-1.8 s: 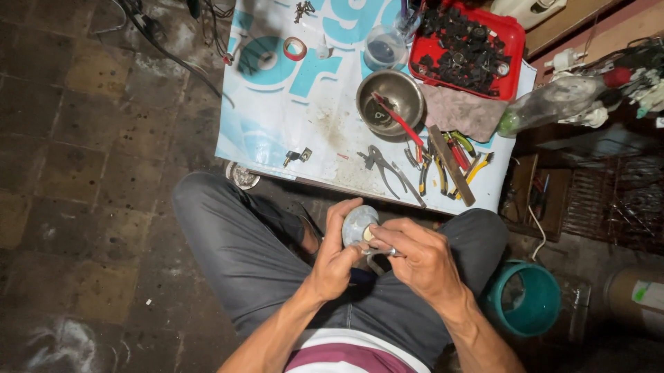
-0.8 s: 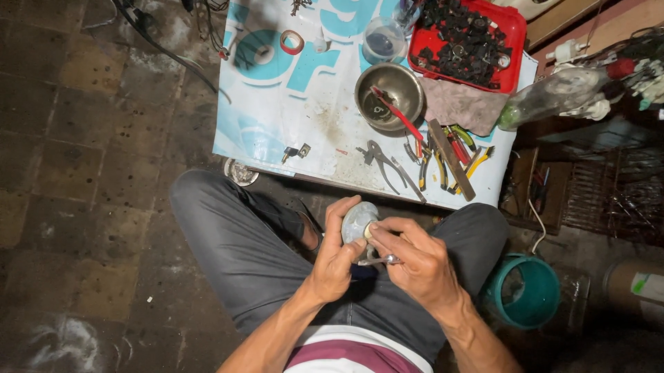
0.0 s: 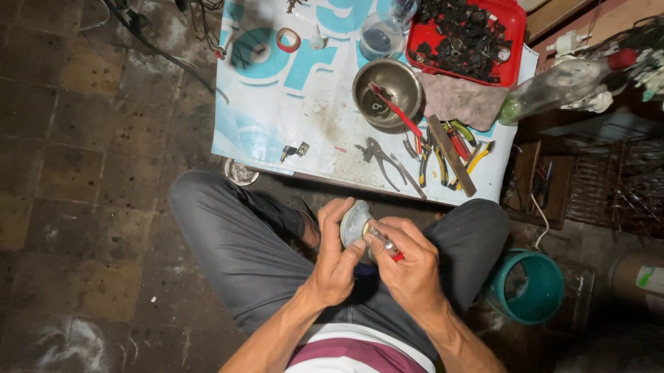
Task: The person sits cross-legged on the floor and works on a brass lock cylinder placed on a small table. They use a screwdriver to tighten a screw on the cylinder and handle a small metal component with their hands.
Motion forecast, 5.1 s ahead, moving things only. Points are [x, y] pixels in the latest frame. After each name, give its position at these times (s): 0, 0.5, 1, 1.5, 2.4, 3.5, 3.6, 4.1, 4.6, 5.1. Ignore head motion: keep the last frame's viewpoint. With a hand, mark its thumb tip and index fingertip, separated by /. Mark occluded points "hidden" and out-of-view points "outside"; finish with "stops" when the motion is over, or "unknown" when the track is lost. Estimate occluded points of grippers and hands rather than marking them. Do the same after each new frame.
round grey metal regulator with brass fitting: [355, 223] [353, 220] [349, 219] [351, 213] [340, 210] [341, 221] stops
red-handled screwdriver: [385, 242] [386, 244] [390, 238] [392, 238] [378, 223] [388, 239] stops
left hand: [356, 242]/[350, 204] [349, 240]/[345, 201] [348, 241]/[337, 216] [345, 227]/[337, 201] [329, 207]/[327, 189] [357, 231]/[349, 194] [357, 231]/[349, 194] [358, 231]/[350, 194] [362, 230]/[356, 195] [358, 231]/[351, 199]
right hand: [371, 237]/[371, 224] [367, 230]/[367, 220] [364, 228]/[367, 220] [369, 227]/[368, 216] [356, 219]/[361, 199] [397, 249]/[377, 231] [395, 249]/[377, 231] [388, 245]/[376, 229] [379, 243]/[386, 230] [377, 241]/[389, 246]

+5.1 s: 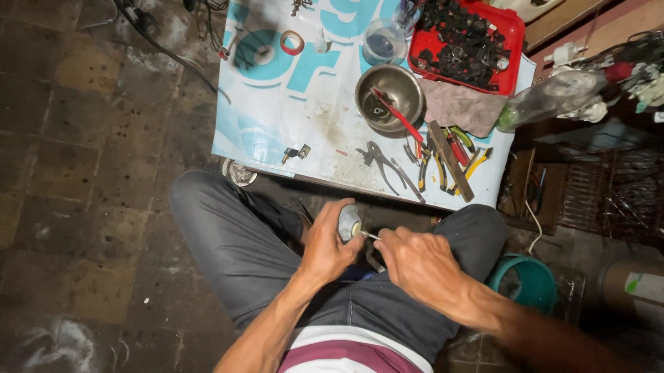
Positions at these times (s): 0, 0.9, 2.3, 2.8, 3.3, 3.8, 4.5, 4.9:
round grey metal regulator with brass fitting: [349, 223] [337, 221] [328, 213] [316, 211] [322, 210] [329, 212] stops
red-handled screwdriver: [389, 242] [389, 228] [369, 232] [351, 240] [349, 239] [353, 240] [357, 251] [356, 249]
left hand: [360, 233]/[354, 202] [298, 210]/[357, 215] [320, 192]/[336, 183] [307, 187]/[321, 185] [313, 188]/[324, 185] [323, 188]/[332, 189] stops
right hand: [379, 244]/[391, 249] [381, 232]/[378, 224] [362, 235]/[362, 218] [348, 242]/[346, 226] [338, 239]/[347, 241] [343, 231]/[351, 248] [346, 232]/[348, 252] [344, 232]/[345, 252]

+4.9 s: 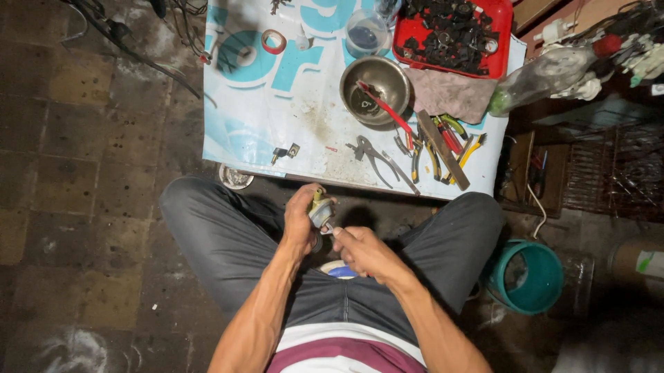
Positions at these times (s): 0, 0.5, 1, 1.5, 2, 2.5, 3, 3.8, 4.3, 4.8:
red-handled screwdriver: [348, 246] [348, 238] [346, 240] [348, 244] [350, 249] [349, 242] [346, 242] [350, 248] [356, 246] [386, 237]
left hand: [311, 189]/[320, 189] [312, 189]/[321, 189] [318, 192]/[327, 192] [315, 190]/[324, 192] [317, 192]/[325, 195] [314, 193]/[323, 194] [311, 193]/[320, 194] [315, 197]/[323, 198] [311, 189]/[326, 195] [304, 183]/[335, 190]
right hand: [334, 229]/[337, 249] [335, 230]/[346, 242] [336, 226]/[344, 250] [337, 228]/[341, 250] [334, 227]/[339, 248] [338, 241]/[340, 246] [331, 233]/[345, 246] [335, 229]/[339, 248] [341, 227]/[343, 246] [385, 215]/[371, 228]

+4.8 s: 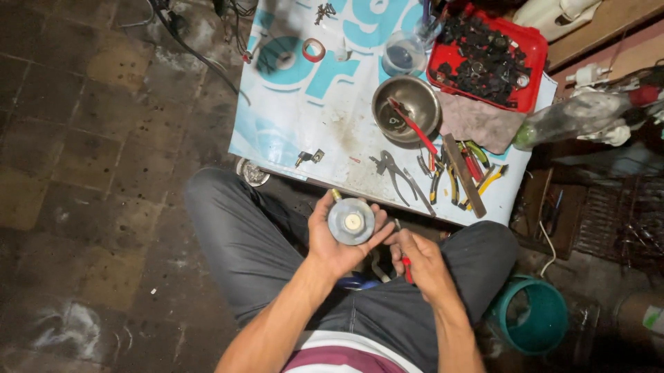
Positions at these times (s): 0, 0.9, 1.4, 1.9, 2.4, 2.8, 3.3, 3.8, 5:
round grey metal regulator with brass fitting: [351, 221] [374, 246] [353, 221] [356, 227] [356, 226] [356, 222] stops
red-handled screwdriver: [404, 254] [406, 270] [397, 263] [387, 264] [390, 261] stops
left hand: [332, 191]/[361, 201] [354, 200]/[395, 223] [332, 186]/[358, 199] [359, 206]/[363, 204] [359, 202]/[364, 204] [372, 208]/[362, 206] [357, 195]/[361, 199] [369, 201]/[363, 200] [361, 208]/[360, 194]
right hand: [406, 232]/[389, 243] [404, 251]/[395, 246] [400, 269]/[388, 245] [386, 262]/[369, 249] [386, 256]/[368, 246] [378, 248]/[372, 263] [386, 247]/[367, 242] [385, 245]/[367, 241] [379, 241]/[367, 251]

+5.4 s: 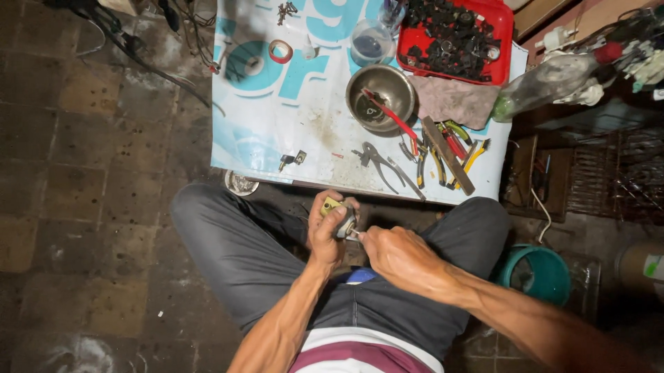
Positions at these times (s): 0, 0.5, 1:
round grey metal regulator with brass fitting: [341, 220] [338, 220] [320, 212]
red-handled screwdriver: [377, 243] [375, 245] [377, 226]
left hand: [342, 208]/[338, 198] [336, 209]/[334, 199] [300, 195]/[318, 186]
right hand: [366, 234]/[373, 257] [366, 240]/[378, 257] [374, 221]/[369, 241]

